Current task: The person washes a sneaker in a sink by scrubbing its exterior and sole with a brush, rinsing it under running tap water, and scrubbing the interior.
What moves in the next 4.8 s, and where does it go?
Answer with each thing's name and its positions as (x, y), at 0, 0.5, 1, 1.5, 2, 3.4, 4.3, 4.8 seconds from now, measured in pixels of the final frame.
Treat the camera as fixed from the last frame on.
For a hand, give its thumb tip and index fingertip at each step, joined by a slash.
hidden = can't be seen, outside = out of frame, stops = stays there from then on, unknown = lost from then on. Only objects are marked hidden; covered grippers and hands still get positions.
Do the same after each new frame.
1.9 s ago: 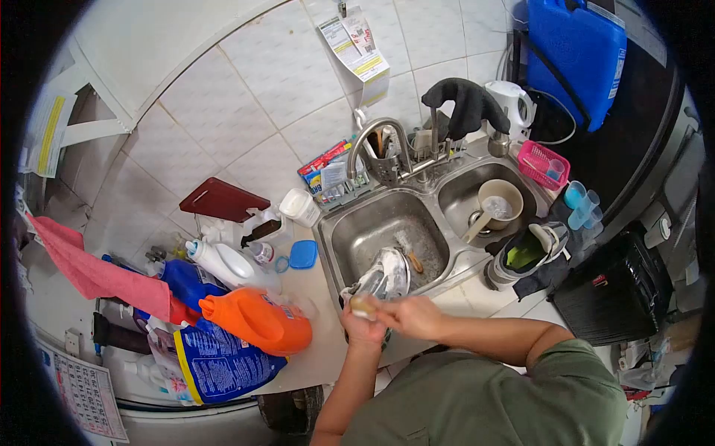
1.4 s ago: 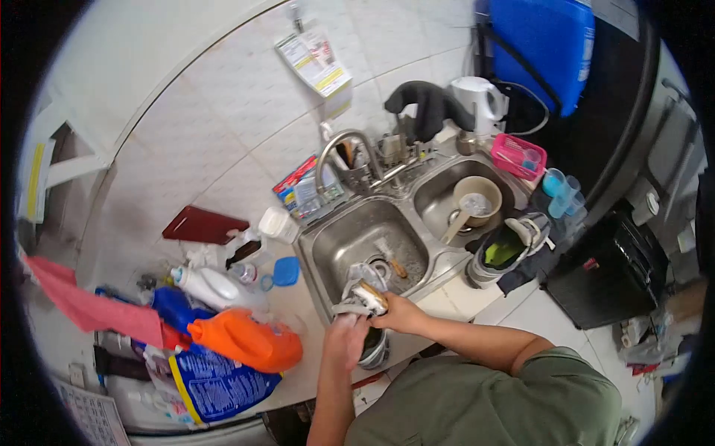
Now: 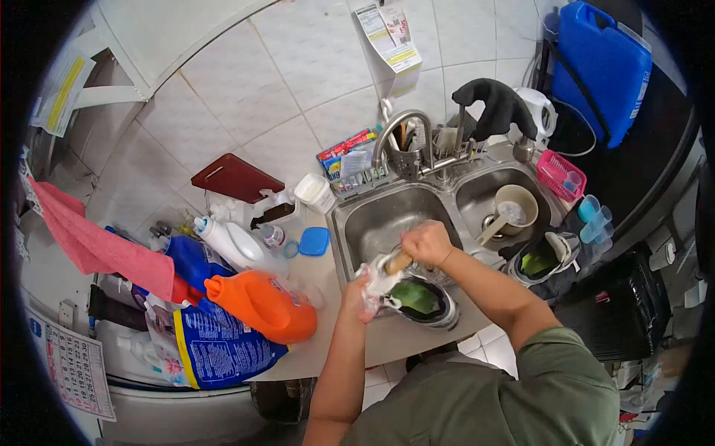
grey and white sneaker: (411, 297) (420, 293) (422, 298) (422, 288) (428, 292) (421, 288) (404, 233) (404, 246)
wooden brush with dark bristles: (398, 263) (393, 280) (390, 297) (402, 257) (398, 290) hidden hidden hidden
left hand: (370, 273)/(380, 265) (370, 272)/(384, 264) (377, 273)/(386, 267) (398, 275)/(401, 273) (401, 282)/(404, 274) (384, 260)/(382, 257) (391, 202)/(385, 198) (388, 215)/(389, 215)
right hand: (402, 242)/(417, 246) (396, 255)/(405, 257) (388, 276)/(404, 274) (414, 231)/(420, 243) (402, 265)/(415, 270) (430, 246)/(434, 241) (366, 183)/(365, 189) (399, 215)/(405, 210)

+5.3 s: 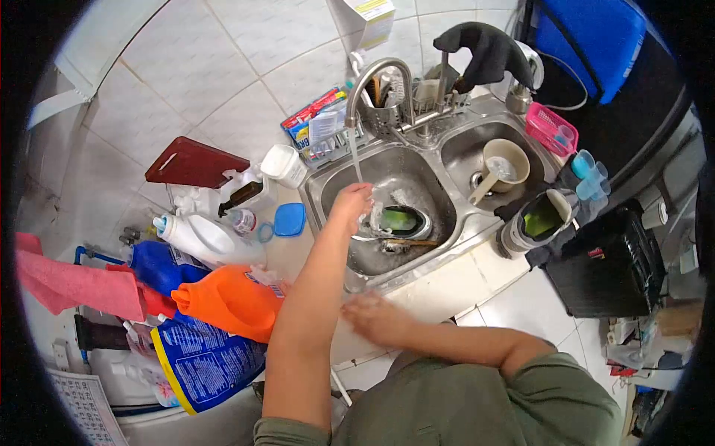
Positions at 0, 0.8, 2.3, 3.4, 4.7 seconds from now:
grey and white sneaker: (397, 221) (393, 220) (390, 218) (378, 205) (375, 182)
left hand: (370, 190)/(371, 186) (361, 182)/(358, 181) (358, 159)/(364, 170) (337, 158)/(349, 160) (347, 149)/(358, 153)
right hand: (360, 328)/(349, 309) (391, 178)/(391, 179) (393, 197)/(399, 196) (349, 167)/(353, 160) (382, 155)/(384, 147)

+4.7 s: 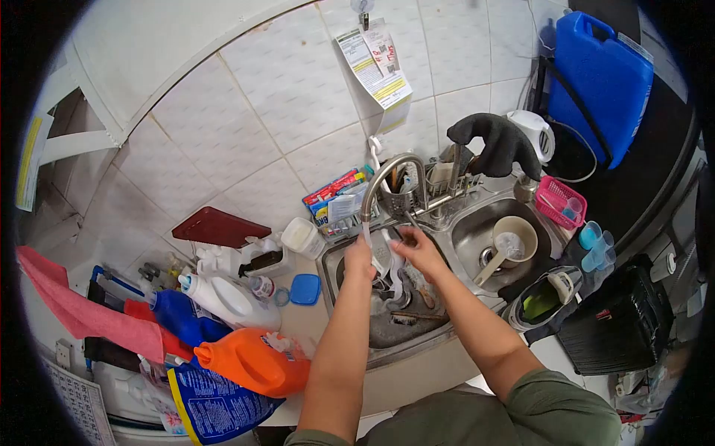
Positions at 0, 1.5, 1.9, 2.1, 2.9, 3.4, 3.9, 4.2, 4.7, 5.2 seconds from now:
grey and white sneaker: (387, 265) (415, 248) (412, 252) (410, 248) (414, 249) (437, 234) (410, 250) (370, 262) (350, 280) (360, 281)
metal faucet lever: (411, 221) (411, 221) (411, 221) (411, 221) (411, 221) (411, 221) (411, 221) (411, 221) (409, 214) (428, 210)
left hand: (363, 232)/(373, 235) (369, 214)/(373, 220) (364, 215)/(371, 222) (368, 218)/(373, 222) (370, 219)/(373, 221) (384, 242)/(390, 235) (374, 238)/(361, 222) (359, 249)/(332, 217) (330, 271)/(303, 233) (349, 303)/(306, 280)
right hand: (394, 243)/(397, 233) (454, 216)/(434, 225) (455, 215)/(433, 222) (457, 218)/(427, 220) (460, 220)/(433, 220) (498, 231)/(465, 222) (467, 264)/(440, 257) (423, 260)/(424, 260) (408, 204)/(410, 205) (420, 261)/(395, 267)

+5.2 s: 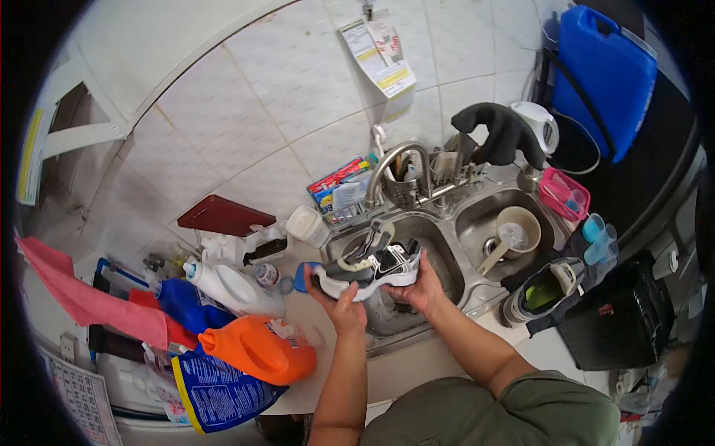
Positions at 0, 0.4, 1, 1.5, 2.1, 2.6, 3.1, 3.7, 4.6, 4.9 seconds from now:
grey and white sneaker: (364, 268) (390, 313) (379, 318) (360, 318) (356, 316) (357, 316) (377, 323) (379, 328) (362, 325) (376, 326)
wooden brush with dark bristles: (404, 309) (404, 309) (404, 309) (404, 309) (404, 309) (404, 309) hidden hidden (390, 277) (367, 274)
left hand: (353, 289)/(310, 266) (378, 311)/(352, 286) (387, 300)/(376, 298) (354, 293)/(348, 281) (348, 294)/(342, 281) (347, 292)/(339, 281) (375, 295)/(372, 282) (377, 299)/(377, 287) (349, 297)/(350, 289) (362, 299)/(359, 289)
right hand: (424, 249)/(398, 254) (398, 249)/(393, 258) (383, 253)/(373, 258) (358, 248)/(358, 242) (313, 241)/(310, 232) (321, 231)/(314, 223) (398, 300)/(380, 281) (403, 303)/(394, 286) (398, 295)/(398, 277) (377, 301)/(373, 274)

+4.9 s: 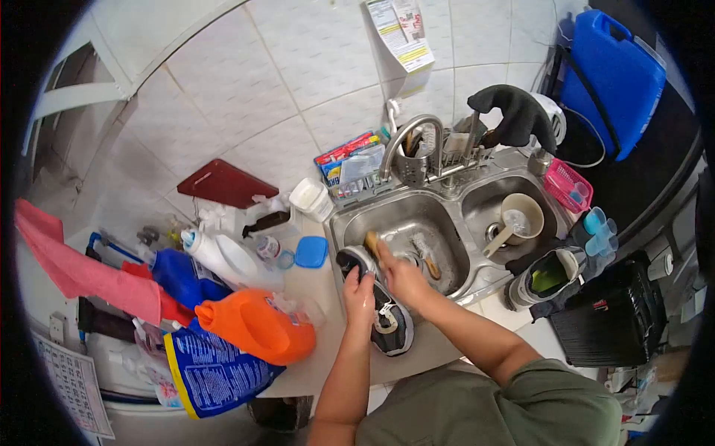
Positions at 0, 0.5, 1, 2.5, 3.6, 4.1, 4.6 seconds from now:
wooden brush with dark bristles: (377, 248) (380, 266) (376, 257) (369, 243) (379, 271) (383, 283) (374, 234)
left hand: (368, 274)/(365, 265) (367, 273)/(365, 263) (362, 272)/(360, 261) (358, 276)/(357, 264) (359, 278)/(357, 266) (355, 279)/(353, 266) (369, 277)/(366, 264)
right hand: (385, 277)/(382, 248) (391, 287)/(387, 259) (386, 277)/(382, 252) (379, 269)/(377, 246) (388, 288)/(387, 261) (393, 301)/(389, 274) (388, 268)/(386, 241)

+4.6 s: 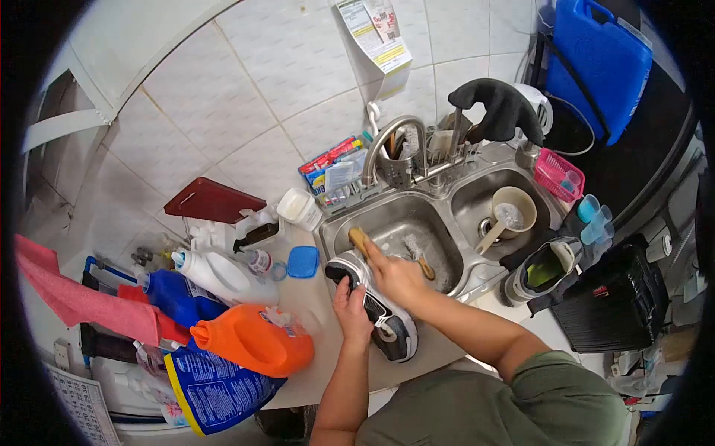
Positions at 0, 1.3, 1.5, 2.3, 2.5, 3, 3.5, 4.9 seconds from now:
wooden brush with dark bristles: (361, 242) (394, 260) (390, 280) (422, 265) stops
orange-handled brush with white bristles: (421, 260) (421, 260) (421, 260) (385, 247) (368, 275) (371, 279) (395, 285) (412, 278)
left hand: (360, 285)/(356, 272) (355, 288)/(351, 275) (359, 289)/(356, 283) (357, 297)/(352, 291) (356, 290)/(349, 286) (371, 291)/(366, 285) (373, 293)/(368, 289) (368, 291)/(363, 284)
right hand: (378, 274)/(374, 248) (395, 263)/(392, 248) (396, 283)/(398, 269) (403, 263)/(405, 253) (393, 269)/(390, 260) (389, 283)/(387, 263) (398, 293)/(393, 268) (410, 301)/(408, 277)

